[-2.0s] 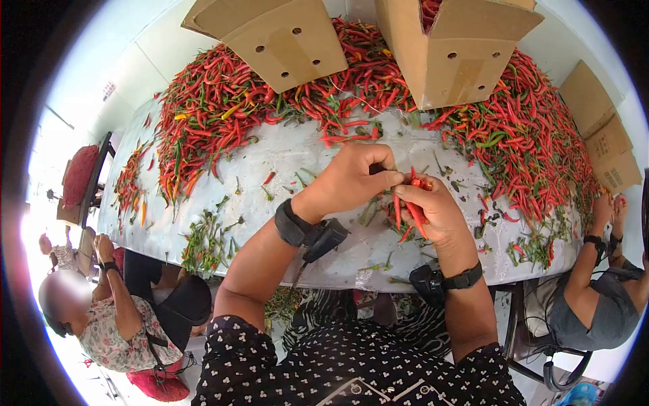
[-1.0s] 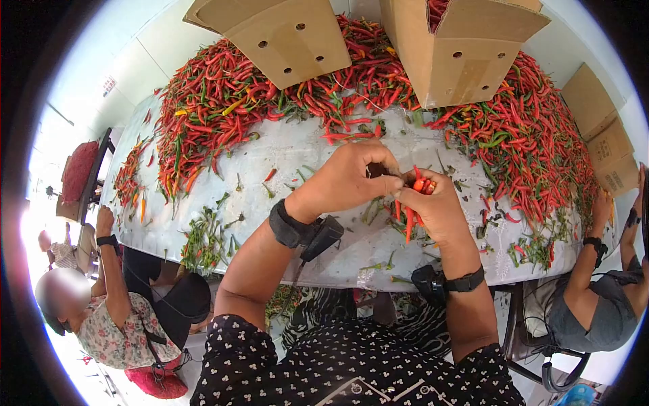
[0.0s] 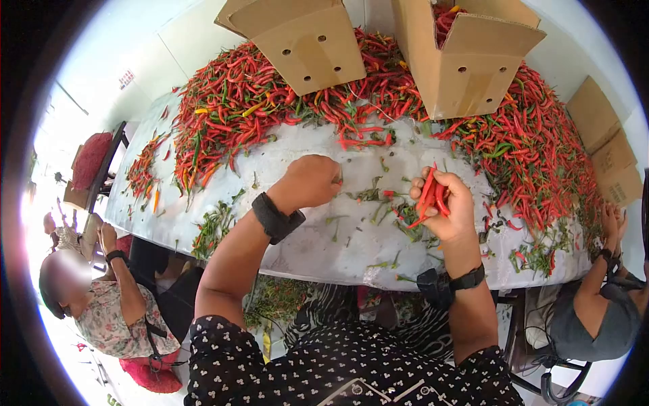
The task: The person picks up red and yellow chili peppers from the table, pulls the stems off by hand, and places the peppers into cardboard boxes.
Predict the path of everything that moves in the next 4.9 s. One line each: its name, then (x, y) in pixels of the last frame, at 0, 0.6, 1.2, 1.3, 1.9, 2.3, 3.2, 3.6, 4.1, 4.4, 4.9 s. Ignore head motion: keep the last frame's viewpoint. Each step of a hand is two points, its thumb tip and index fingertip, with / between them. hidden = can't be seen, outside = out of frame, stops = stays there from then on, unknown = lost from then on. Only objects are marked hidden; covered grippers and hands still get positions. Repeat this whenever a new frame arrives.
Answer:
red chili: hidden hidden hidden hidden hidden (387, 162) (387, 162) (393, 163) (419, 178) (420, 192) hidden
left hand: (338, 186)/(326, 178) (362, 128)/(362, 123) (412, 178)/(410, 184) (416, 184)/(414, 190) (409, 177)/(402, 174) (384, 145)/(373, 149) (366, 168)/(364, 163) (386, 180)/(380, 174) (406, 157)/(406, 162) (409, 171)/(408, 175) (402, 157)/(398, 154)
right hand: (437, 171)/(428, 174) (443, 169)/(440, 168) (426, 175)/(423, 170) (425, 174)/(422, 170) (411, 187)/(410, 183) (422, 180)/(418, 177) outside (435, 172)/(427, 166) (424, 175)/(420, 173) (424, 187)/(419, 186) (418, 174)/(409, 181)

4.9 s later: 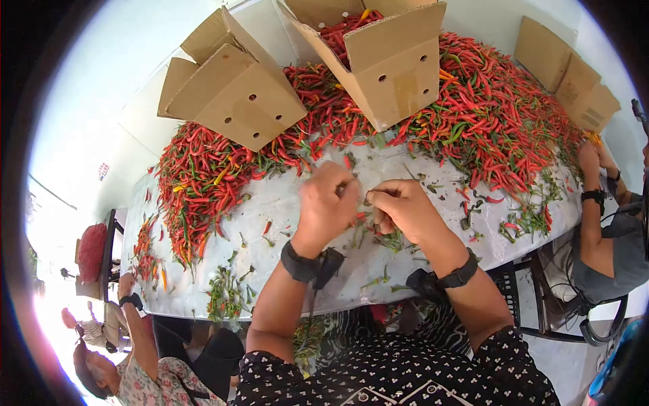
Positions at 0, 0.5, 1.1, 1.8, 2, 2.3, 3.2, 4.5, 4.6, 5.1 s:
bunch of red chilies: hidden hidden (400, 181) (400, 185) (413, 182) (412, 191) (390, 192) (404, 203) (403, 205) (395, 186)
left hand: (353, 183)/(347, 182) (360, 197)/(348, 193) (380, 199)/(378, 195) (371, 220)/(375, 220) (357, 186)/(356, 187) (348, 158)/(340, 153) (370, 187)/(369, 190) (329, 188)/(321, 186) (330, 194)/(323, 189) (370, 210)/(370, 202)
right hand: (371, 193)/(367, 202) (404, 174)/(403, 180) (391, 185)/(390, 184) (397, 181)/(393, 186) (405, 174)/(401, 176) (408, 168)/(404, 180) (378, 200)/(377, 199) (394, 180)/(391, 187) (392, 185)/(390, 191) (384, 192)/(383, 195)

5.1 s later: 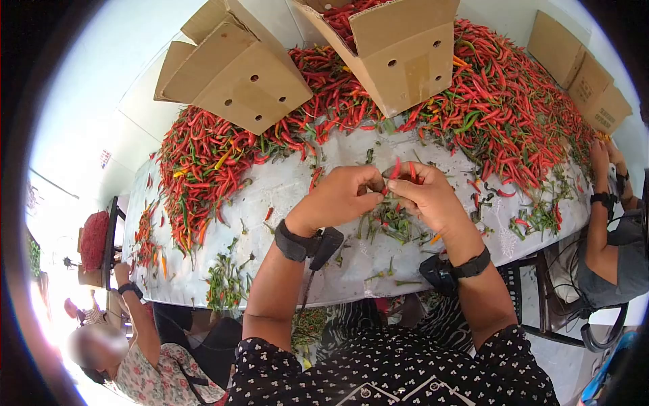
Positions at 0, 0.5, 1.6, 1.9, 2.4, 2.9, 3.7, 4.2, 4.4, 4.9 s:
bunch of red chilies: (405, 175) (407, 173) (416, 190) (412, 184) (411, 177) (412, 173) (456, 165) (468, 160) (465, 161) (459, 163)
red chili: hidden hidden (332, 182) (371, 171) (391, 177) (400, 171) (451, 144) (464, 139) (461, 141) (452, 144)
clump of green chili stems: (392, 219) (392, 219) (392, 219) (392, 219) (392, 219) (392, 219) (396, 212) (421, 237) (381, 235) (243, 290)
left hand: (377, 199)/(377, 190) (377, 188)/(377, 187) (324, 192)/(318, 185) (359, 186)/(363, 181) (375, 194)/(380, 188) (376, 190)/(377, 190) (382, 196)/(384, 180) (415, 248)/(427, 220) (377, 240)/(384, 228) (257, 278)/(255, 268)
right hand: (393, 181)/(392, 183) (396, 177)/(396, 176) (410, 161)/(408, 178) (393, 182)/(391, 180) (393, 179)/(397, 177) (403, 171)/(403, 171) (455, 141)/(453, 146) (469, 137)/(462, 142) (465, 138)/(461, 143) (458, 140)/(455, 145)

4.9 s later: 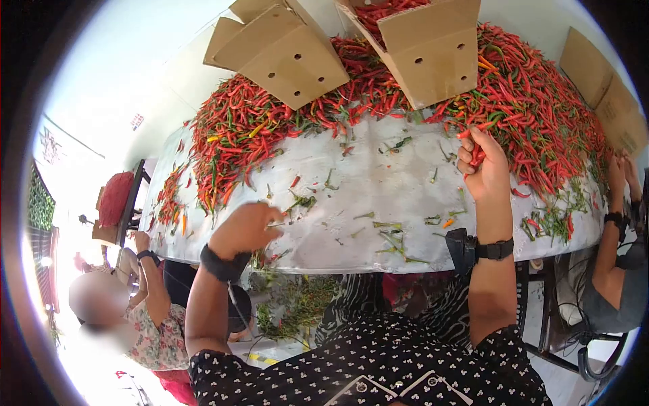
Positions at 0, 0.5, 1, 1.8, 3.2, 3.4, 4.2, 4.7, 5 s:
cardboard box of red chilies: (419, 47) (419, 47) (411, 41) (400, 41) (391, 25) (392, 21) (390, 32) stops
bunch of red chilies: (476, 150) (474, 149) (464, 148) (465, 150) (469, 149) (471, 148) (509, 150) (503, 147) (501, 145)
red chili: (471, 132) (472, 132) (460, 134) (460, 134) (464, 133) (466, 132) (508, 133) hidden hidden
clump of green chili stems: (260, 244) (244, 240) stops
handful of red chilies with stems: hidden hidden hidden hidden hidden hidden (486, 105) (472, 99) (465, 101)
left hand: (274, 237)/(274, 228) (394, 118)/(389, 76) (386, 95)/(390, 77) (410, 118)/(409, 104) (393, 63)/(369, 28) (404, 69)/(386, 32) (434, 93)/(416, 49) (476, 124)/(489, 90) (467, 121)/(479, 100)
right hand: (476, 129)/(473, 134) (473, 130)/(470, 131) (462, 133)/(461, 134) (462, 131)/(463, 135) (466, 130)/(467, 135) (468, 130)/(469, 135) (511, 131)/(509, 138) (506, 127)/(504, 131) (505, 128)/(501, 131)

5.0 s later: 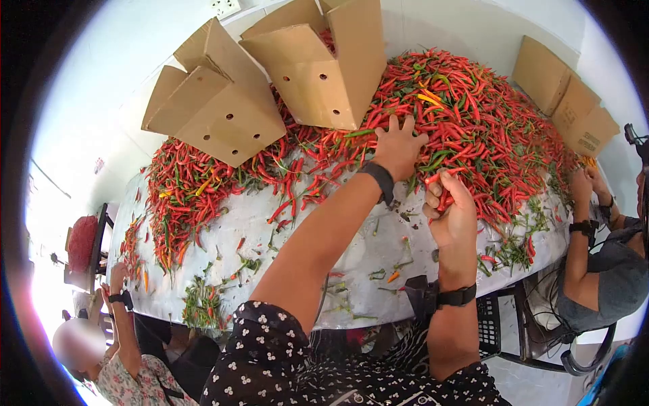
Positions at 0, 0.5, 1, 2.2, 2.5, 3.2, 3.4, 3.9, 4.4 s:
bunch of red chilies: (443, 194) (435, 194) (417, 206) (408, 240) (410, 241) (386, 225) (377, 220) (362, 216) (360, 221)
handful of red chilies with stems: (406, 145) (372, 184) (291, 230) (300, 235) stops
orange-green chili: hidden hidden (312, 247) (312, 247) (312, 247) (326, 209) (330, 196) (343, 233) (348, 242)
left hand: (410, 163)/(423, 139) (356, 190)/(376, 178) (264, 257)/(274, 239) (345, 302)/(348, 294) (315, 321)/(316, 318) (307, 237)/(310, 222) (323, 212)/(325, 201) (324, 212)/(332, 208) (333, 218)/(332, 221)
right hand: (447, 174)/(443, 178) (437, 174)/(434, 178) (416, 184)/(416, 188) (401, 218)/(401, 222) (403, 220)/(404, 224) (387, 205)/(380, 210) (379, 198)/(371, 200) (347, 222)/(346, 220) (339, 234)/(347, 239)

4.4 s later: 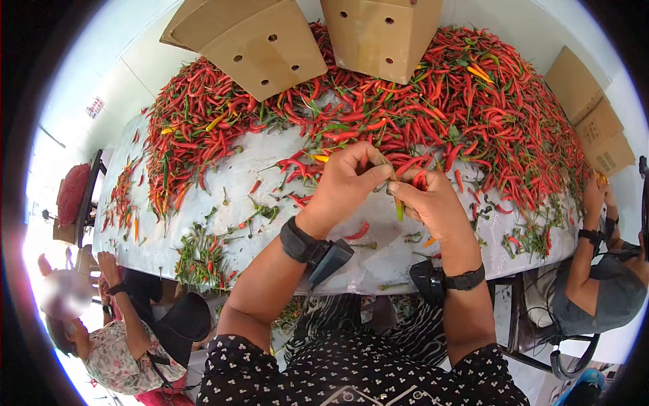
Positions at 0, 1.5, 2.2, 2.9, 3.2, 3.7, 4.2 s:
bunch of red chilies: (416, 175) (416, 185) (447, 185) (432, 182) (437, 176) (423, 183) (428, 181)
orange-green chili: (396, 197) (392, 239) stops
green chili: hidden hidden (364, 184) (387, 173) (395, 179) (400, 192) (399, 200)
left hand: (386, 166)/(384, 170) (391, 162)/(411, 162) (351, 190)/(358, 177) (372, 172)/(375, 170) (386, 177)/(391, 173) (394, 178)/(392, 182) (397, 178)/(398, 170)
right hand: (391, 185)/(396, 193) (391, 188)/(391, 187) (451, 158)/(439, 165) (416, 174)/(414, 177) (409, 175)/(409, 173) (397, 191)/(397, 195) (402, 179)/(403, 190)

